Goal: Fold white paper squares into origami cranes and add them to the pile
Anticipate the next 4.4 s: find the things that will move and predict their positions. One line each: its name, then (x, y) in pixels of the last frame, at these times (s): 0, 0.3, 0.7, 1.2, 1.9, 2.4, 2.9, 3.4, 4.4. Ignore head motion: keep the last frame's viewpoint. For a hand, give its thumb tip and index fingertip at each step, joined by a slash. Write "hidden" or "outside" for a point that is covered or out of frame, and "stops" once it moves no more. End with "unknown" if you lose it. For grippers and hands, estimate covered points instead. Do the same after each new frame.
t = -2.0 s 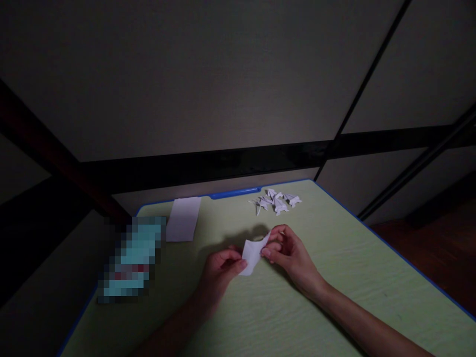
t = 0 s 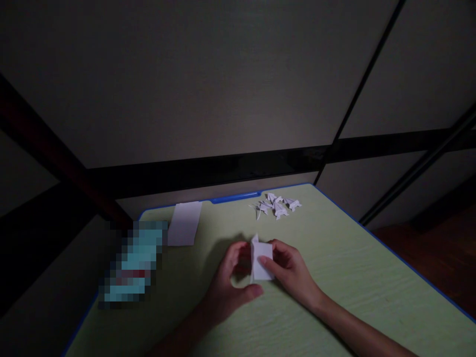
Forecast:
creased white paper sheet: (261, 260) (250, 253) (250, 247) (251, 248) (258, 272) (251, 283) (255, 286) (249, 285) (256, 295)
left hand: (259, 284)/(250, 248) (238, 250)/(239, 257) (226, 241)/(230, 249) (228, 243)/(229, 255) (239, 255)/(237, 246) (241, 258)/(242, 260) (244, 262)/(255, 256) (245, 261)/(244, 264) (248, 260)/(244, 281)
right hand: (260, 258)/(266, 261) (264, 250)/(273, 255) (271, 241)/(287, 249) (271, 244)/(285, 250) (262, 260)/(270, 258) (256, 262)/(255, 266) (260, 257)/(257, 262) (257, 267)/(263, 271) (253, 260)/(265, 272)

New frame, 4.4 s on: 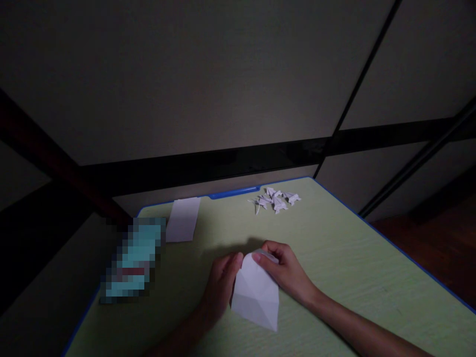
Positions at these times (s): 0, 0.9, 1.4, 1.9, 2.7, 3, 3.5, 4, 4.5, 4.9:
creased white paper sheet: (256, 289) (251, 290) (254, 298) (254, 297) (261, 293) (261, 293) (263, 296) (269, 294) stops
left hand: (247, 255)/(243, 275) (243, 264)/(249, 255) (246, 258)/(248, 269) (253, 266)/(249, 281) (253, 269)/(256, 283) (254, 270)/(258, 281) (258, 273)/(258, 282) (255, 266)/(257, 281) (258, 270)/(255, 286) (257, 273)/(256, 287)
right hand: (252, 254)/(265, 265) (267, 263)/(258, 274) (271, 266)/(270, 284) (269, 267)/(265, 282) (256, 263)/(256, 266) (256, 264)/(254, 268) (257, 263)/(258, 269) (258, 253)/(261, 260) (256, 266)/(258, 259) (258, 270)/(260, 259)

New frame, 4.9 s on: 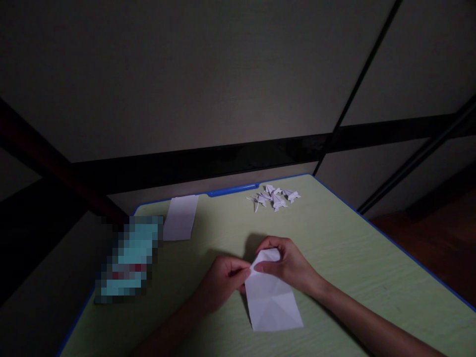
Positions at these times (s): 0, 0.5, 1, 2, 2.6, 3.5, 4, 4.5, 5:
creased white paper sheet: (271, 293) (270, 289) (268, 294) (265, 288) (267, 298) (265, 304) (264, 303) (254, 288) (262, 296)
left hand: (255, 272)/(255, 286) (257, 274)/(253, 282) (253, 272)/(250, 284) (253, 269)/(249, 280) (257, 270)/(255, 284) (250, 263)/(254, 276) (250, 261)/(254, 272) (244, 248)/(247, 250) (253, 264)/(251, 260)
right hand: (256, 269)/(259, 257) (256, 270)/(257, 252) (254, 268)/(258, 266) (273, 249)/(265, 240) (256, 264)/(254, 263) (257, 265)/(251, 267) (259, 265)/(251, 268) (247, 274)/(238, 252) (249, 255)/(251, 260)

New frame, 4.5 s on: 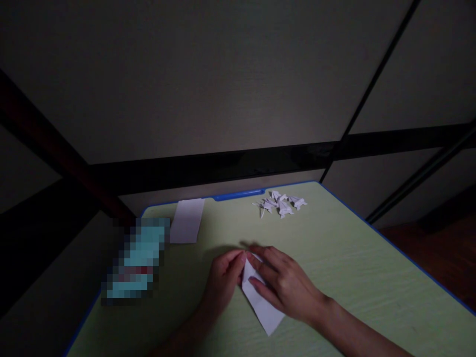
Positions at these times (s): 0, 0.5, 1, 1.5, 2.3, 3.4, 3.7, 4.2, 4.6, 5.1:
creased white paper sheet: (261, 297) (269, 307) (273, 310) (270, 306) (275, 309) (268, 300) (265, 293) (263, 303) (261, 311) (262, 309)
left hand: (251, 256)/(254, 258) (260, 272)/(257, 268) (259, 274)/(253, 266) (260, 276)/(252, 271) (263, 283)/(260, 292) (252, 274)/(247, 286) (252, 269)/(250, 278) (255, 269)/(257, 269) (257, 273)/(255, 273) (254, 261)/(249, 275)
right hand: (253, 283)/(244, 259) (256, 263)/(257, 268) (255, 264)/(263, 272) (255, 269)/(266, 278) (253, 274)/(262, 277) (259, 263)/(273, 276) (260, 266)/(268, 275) (258, 269)/(272, 281) (254, 275)/(271, 286) (252, 276)/(268, 286)

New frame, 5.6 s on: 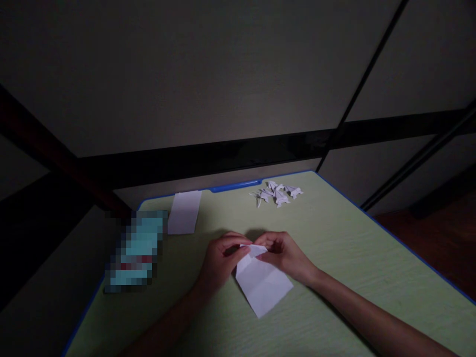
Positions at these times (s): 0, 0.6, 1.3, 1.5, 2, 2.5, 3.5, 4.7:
creased white paper sheet: (262, 280) (263, 281) (266, 285) (267, 290) (268, 285) (267, 278) (270, 277) (259, 245)
left hand: (249, 249)/(252, 247) (249, 251)/(248, 253) (251, 258)/(249, 258) (252, 258)/(248, 256) (253, 250)/(248, 240) (256, 257)/(253, 259) (254, 273)/(251, 292) (266, 260)/(262, 256)
right hand: (253, 259)/(254, 251) (253, 260)/(254, 254) (253, 267)/(254, 259) (252, 265)/(254, 261) (254, 253)/(259, 253) (258, 245)/(262, 247) (259, 251)/(260, 251) (265, 239)/(273, 224)

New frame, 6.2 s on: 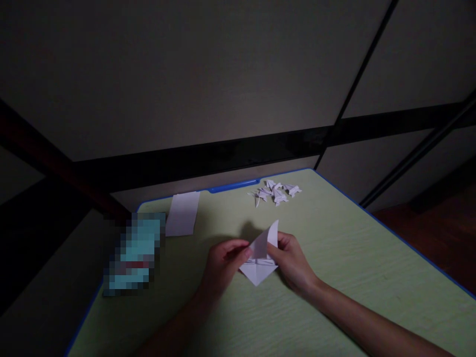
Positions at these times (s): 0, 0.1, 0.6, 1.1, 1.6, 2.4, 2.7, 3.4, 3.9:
left hand: (253, 252)/(253, 247) (255, 252)/(255, 257) (252, 254)/(248, 262) (252, 256)/(249, 266) (253, 257)/(252, 266) (253, 255)/(258, 255) (249, 253)/(255, 259) (248, 257)/(253, 253) (248, 251)/(252, 260)
right hand: (256, 245)/(259, 250) (256, 245)/(259, 250) (265, 252)/(256, 249) (258, 252)/(251, 245) (254, 262)/(254, 254) (256, 246)/(259, 247) (257, 252)/(248, 241) (263, 257)/(249, 256) (264, 259)/(248, 256)

